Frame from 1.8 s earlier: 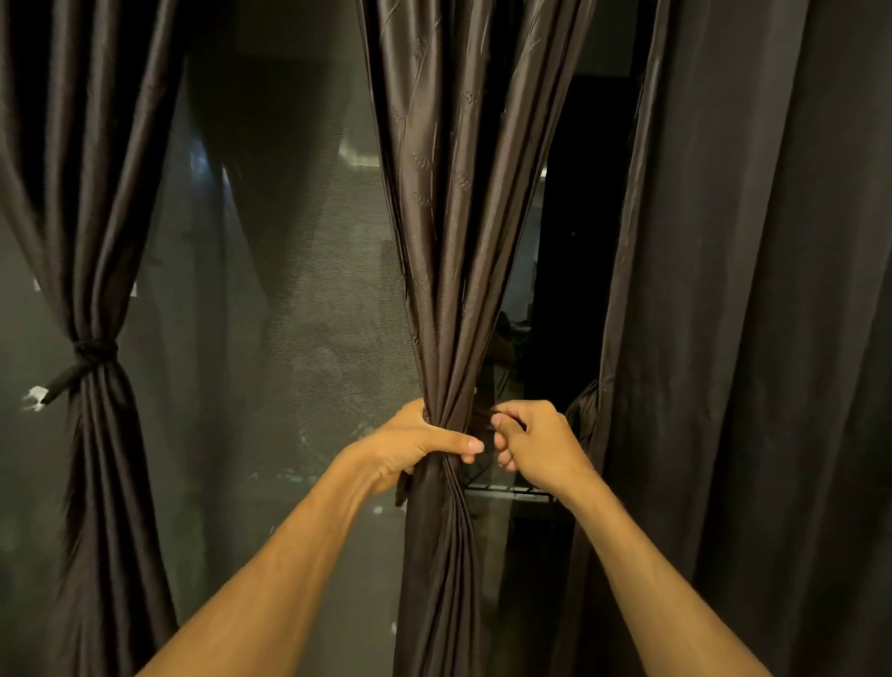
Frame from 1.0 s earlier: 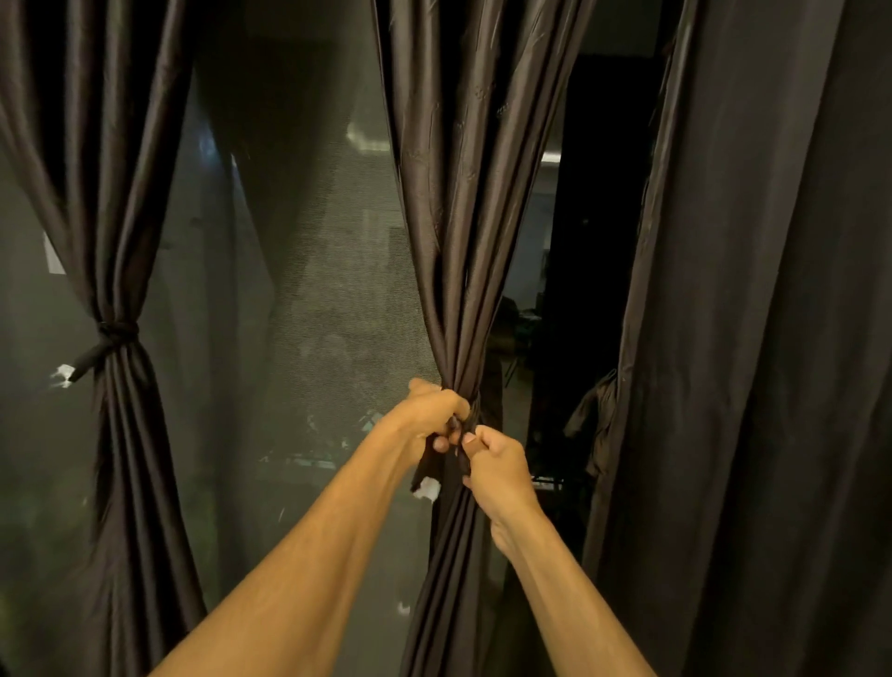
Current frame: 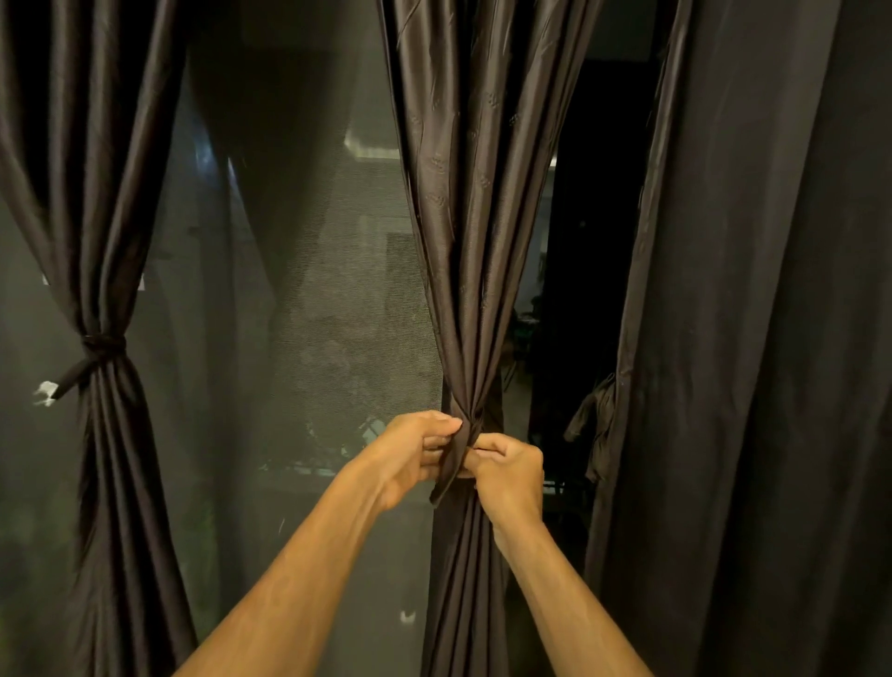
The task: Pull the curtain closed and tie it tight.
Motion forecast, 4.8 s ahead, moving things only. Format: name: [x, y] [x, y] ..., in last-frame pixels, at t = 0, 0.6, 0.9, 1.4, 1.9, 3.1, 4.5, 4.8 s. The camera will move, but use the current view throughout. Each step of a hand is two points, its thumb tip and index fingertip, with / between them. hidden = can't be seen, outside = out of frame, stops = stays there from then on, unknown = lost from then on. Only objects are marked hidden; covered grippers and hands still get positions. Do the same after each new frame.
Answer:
left hand: [460, 427]/[468, 431] [462, 430]/[459, 435] [467, 429]/[463, 440] [466, 421]/[456, 433] [446, 432]/[450, 437] [446, 437]/[455, 438] [451, 429]/[460, 424] [448, 424]/[452, 428]
right hand: [462, 455]/[454, 452] [463, 452]/[456, 441] [467, 444]/[443, 441] [451, 479]/[466, 443] [467, 441]/[467, 415] [479, 432]/[481, 419] [465, 422]/[476, 421] [460, 413]/[471, 419]

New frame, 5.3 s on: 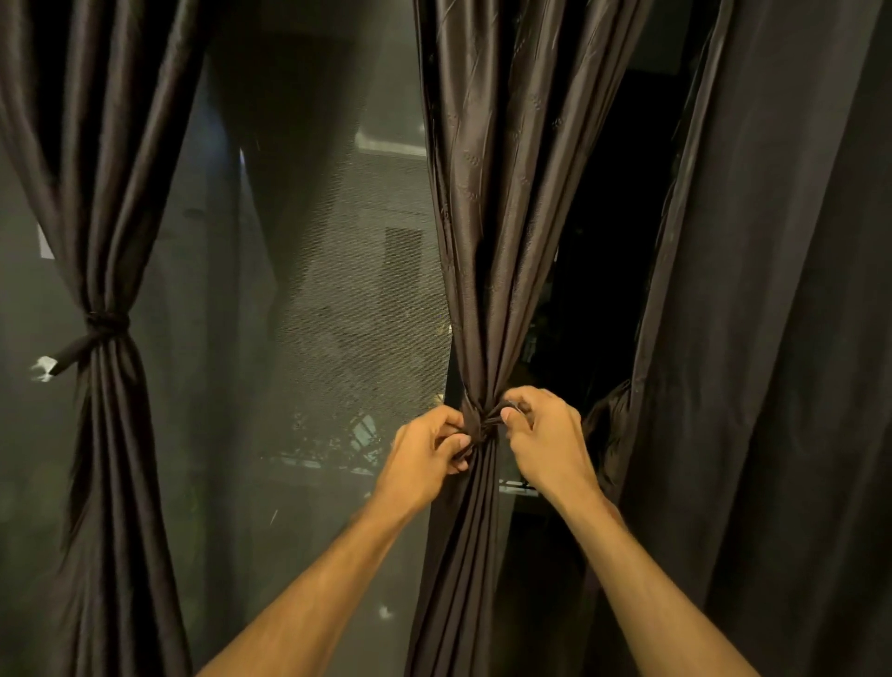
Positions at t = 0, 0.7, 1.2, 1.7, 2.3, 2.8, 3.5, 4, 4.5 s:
shiny dark brown curtain: [491, 318] [485, 313] [482, 311] [471, 332] stops
wide dark brown curtain: [774, 335] [774, 335] [774, 335] [774, 335] [774, 335] [774, 335] outside outside outside
brown tieback strap with white tag: [481, 423] [473, 417] [471, 411] [474, 401] stops
left hand: [459, 435]/[467, 436] [439, 438]/[440, 448] [433, 450]/[435, 452] [476, 535]/[488, 539] [619, 630]/[630, 626] [648, 496]/[606, 469] [692, 406]/[657, 388] [702, 399]/[692, 401] [743, 399]/[710, 401]
right hand: [510, 406]/[499, 396] [525, 386]/[514, 383] [507, 429]/[499, 417] [512, 532]/[516, 476] [662, 654]/[648, 622] [740, 569]/[762, 531] [726, 452]/[737, 414] [677, 468]/[703, 403] [677, 471]/[666, 451]

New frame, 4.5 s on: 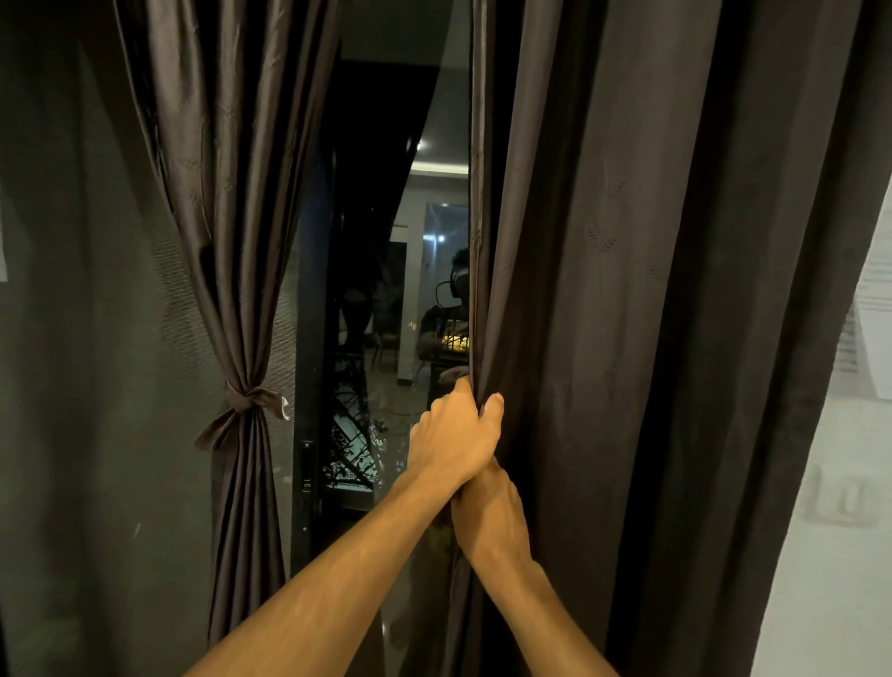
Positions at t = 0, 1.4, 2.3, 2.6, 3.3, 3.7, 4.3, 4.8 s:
wide dark brown curtain: [648, 335] [682, 350] [695, 358] [699, 365] [715, 376] [734, 376] [713, 353] [734, 360]
left hand: [496, 393]/[482, 396] [508, 387]/[522, 398] [545, 411]/[552, 408] [536, 395]/[545, 404] [533, 396]/[543, 397] [552, 402]/[560, 397] [565, 411]/[589, 406] [580, 440]/[602, 429]
right hand: [453, 472]/[456, 451] [546, 465]/[559, 403] [501, 474]/[509, 454] [498, 485]/[507, 462] [695, 448]/[751, 437] [691, 454]/[715, 418] [577, 470]/[574, 418] [557, 494]/[565, 431]

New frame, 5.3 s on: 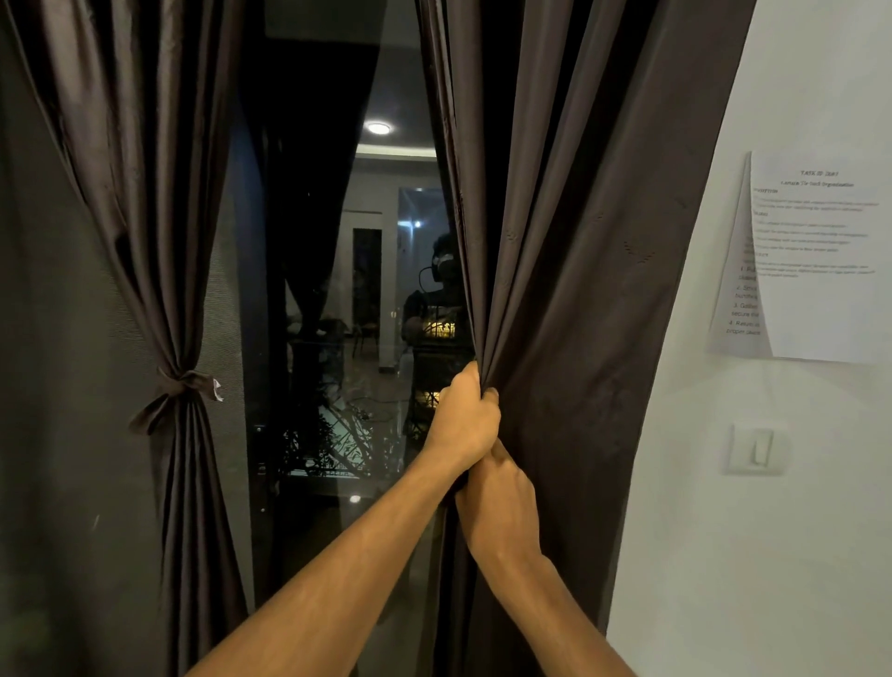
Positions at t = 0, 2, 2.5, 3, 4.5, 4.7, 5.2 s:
wide dark brown curtain: [560, 321] [516, 308] [513, 304] [512, 311] [520, 311] stops
brown fabric tieback strap: hidden hidden hidden hidden [551, 393] [545, 391] [521, 410]
left hand: [491, 384]/[497, 368] [507, 376]/[498, 376] [517, 382]/[472, 349] [553, 373]/[485, 373] [544, 420]/[534, 389] [525, 410]/[514, 364] [512, 379]/[483, 348]
right hand: [463, 463]/[463, 430] [439, 434]/[480, 402] unknown

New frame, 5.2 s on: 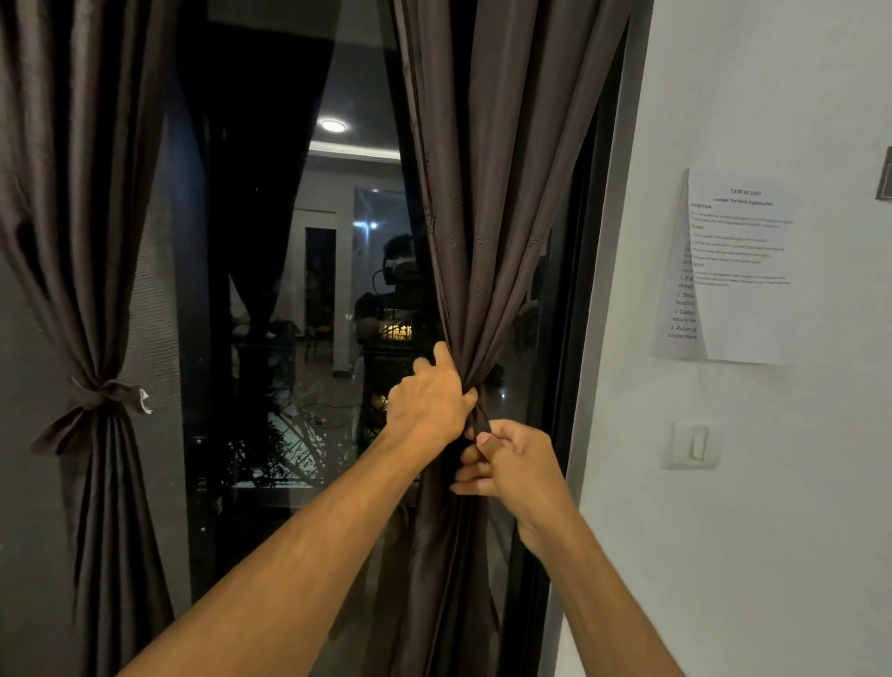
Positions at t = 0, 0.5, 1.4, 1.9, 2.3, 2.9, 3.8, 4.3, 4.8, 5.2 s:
wide dark brown curtain: [478, 318] [465, 316] [457, 319] [459, 321] [445, 316] [447, 312] [446, 306] [459, 311] [465, 314] [452, 314]
brown fabric tieback strap: [479, 416] [466, 412] [459, 424] [464, 433] [458, 425] [459, 409] [463, 414] [471, 416] [465, 423] [464, 419]
left hand: [471, 384]/[441, 353] [452, 406]/[446, 403] [464, 415]/[458, 408] [472, 417]/[462, 420] [459, 412]/[447, 415] [454, 398]/[450, 408] [455, 399]/[451, 405] [463, 412]/[465, 414] [452, 419]/[457, 421] [451, 419]/[452, 412]
right hand: [481, 434]/[459, 439] [464, 432]/[440, 432] [449, 434]/[447, 420] [462, 433]/[460, 419] [453, 437]/[444, 431] [444, 424]/[448, 397] [463, 427]/[470, 422] [475, 425]/[486, 411] [472, 420]/[482, 426] [458, 421]/[458, 406]

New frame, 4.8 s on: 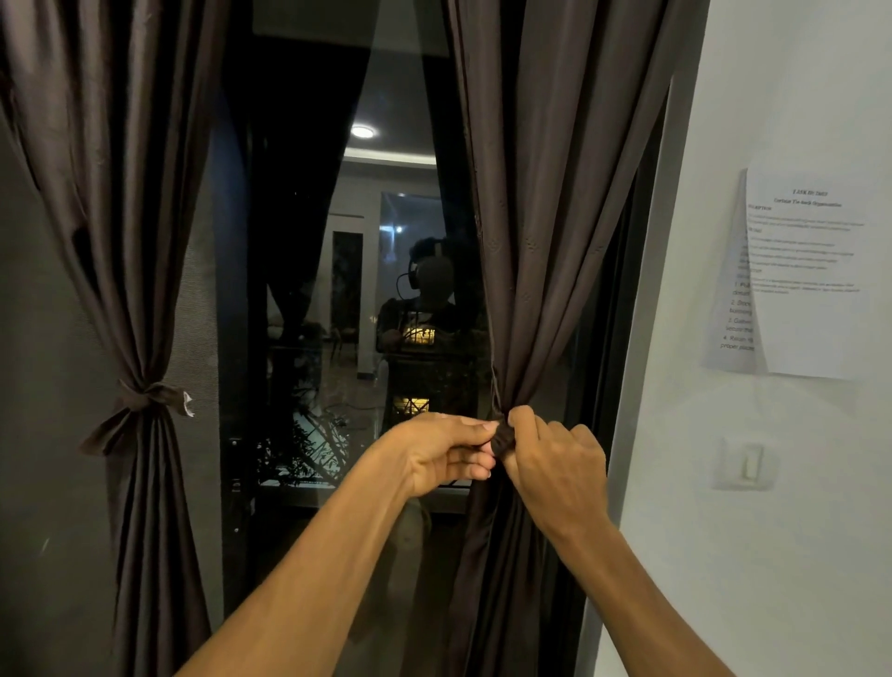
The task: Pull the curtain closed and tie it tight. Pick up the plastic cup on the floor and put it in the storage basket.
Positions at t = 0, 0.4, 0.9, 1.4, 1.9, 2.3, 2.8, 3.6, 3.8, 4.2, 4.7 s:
wide dark brown curtain: [530, 324] [518, 325] [514, 325] [509, 322] [510, 328] [516, 328] [527, 340] [558, 553] stops
brown fabric tieback strap: [503, 434] [502, 429] [502, 424] [503, 414] [500, 404] [500, 402] [496, 403] [488, 387] [488, 387] [488, 387] hidden
left hand: [495, 431]/[500, 434] [493, 431]/[495, 424] [492, 429]/[496, 425] [484, 432]/[486, 422] [464, 425]/[466, 422] [467, 424]/[470, 424] [465, 449]/[466, 446] outside outside outside outside
right hand: [515, 432]/[526, 439] [502, 433]/[501, 417] [502, 417]/[504, 421] [513, 410]/[510, 399] [547, 383]/[543, 381] [551, 385]/[549, 386] [520, 438]/[527, 418] outside outside outside outside

